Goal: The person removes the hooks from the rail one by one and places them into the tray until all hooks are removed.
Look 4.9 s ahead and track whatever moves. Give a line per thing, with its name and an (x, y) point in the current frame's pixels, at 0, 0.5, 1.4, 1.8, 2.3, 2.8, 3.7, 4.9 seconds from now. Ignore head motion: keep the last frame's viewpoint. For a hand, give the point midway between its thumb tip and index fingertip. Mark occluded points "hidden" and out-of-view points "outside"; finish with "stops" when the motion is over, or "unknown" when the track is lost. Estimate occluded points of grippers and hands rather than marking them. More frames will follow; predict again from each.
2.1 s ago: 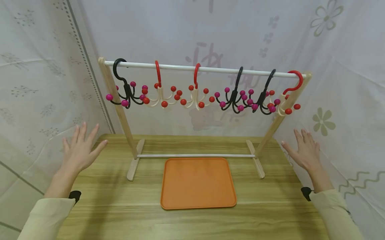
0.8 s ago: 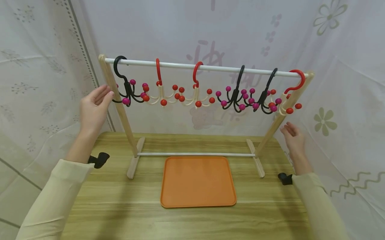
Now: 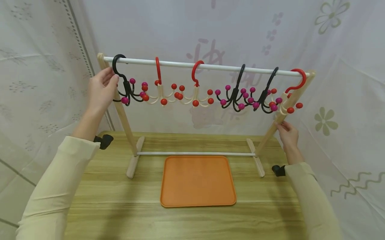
black hook with pink balls: (127, 87) (127, 87) (124, 82) (119, 85) (118, 97) (131, 120) (159, 143) (178, 163)
left hand: (108, 69) (113, 66) (108, 57) (102, 62) (101, 77) (119, 104) (152, 134) (174, 158)

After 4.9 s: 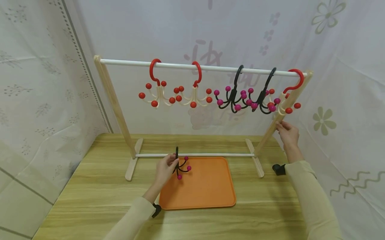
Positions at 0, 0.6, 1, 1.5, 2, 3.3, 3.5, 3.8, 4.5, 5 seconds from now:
red and cream hook with red balls: (159, 91) (159, 91) (159, 91) (159, 91) (159, 91) (158, 91) (158, 91) (157, 92) (148, 88) (153, 102)
left hand: (173, 159) (175, 163) (170, 159) (158, 132) (146, 107) (145, 74) (146, 73) (147, 73) (141, 68) (147, 83)

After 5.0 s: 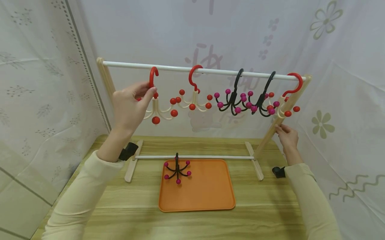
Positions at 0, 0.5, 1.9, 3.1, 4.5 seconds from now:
red and cream hook with red balls: (155, 103) (170, 120) (198, 153) (201, 169) (198, 169)
left hand: (149, 85) (165, 106) (195, 144) (198, 163) (197, 166)

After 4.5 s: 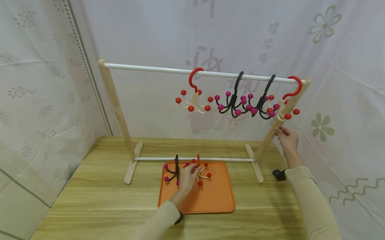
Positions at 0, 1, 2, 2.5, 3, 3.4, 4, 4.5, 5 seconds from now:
left hand: (197, 168) (185, 151) (132, 109) (112, 105) (107, 105) (110, 107) (113, 111) stops
right hand: (275, 127) (274, 127) (274, 127) (274, 128) (275, 128) (273, 127) (273, 129) (261, 139) (231, 124)

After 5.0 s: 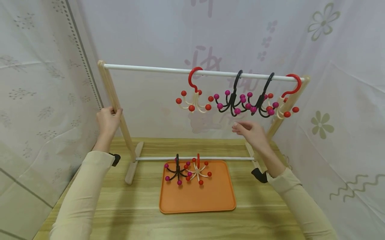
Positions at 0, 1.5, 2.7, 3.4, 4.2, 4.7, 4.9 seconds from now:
red and cream hook with red balls: (196, 97) (195, 97) (195, 97) (191, 95) (197, 122) (207, 136) (210, 141)
right hand: (230, 123) (187, 80) (196, 80) (194, 78) (200, 109) (209, 125) (211, 132)

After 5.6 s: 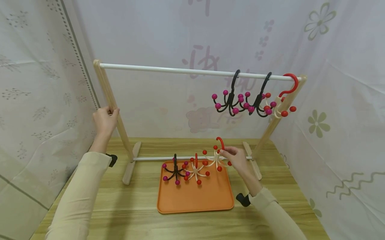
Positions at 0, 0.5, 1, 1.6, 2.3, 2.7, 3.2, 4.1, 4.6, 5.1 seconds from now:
red and cream hook with red balls: (217, 157) (219, 168) (218, 171) stops
right hand: (217, 151) (220, 164) (217, 168) (217, 166) (244, 120) (240, 94) (226, 83) (229, 81) (232, 75) (230, 80)

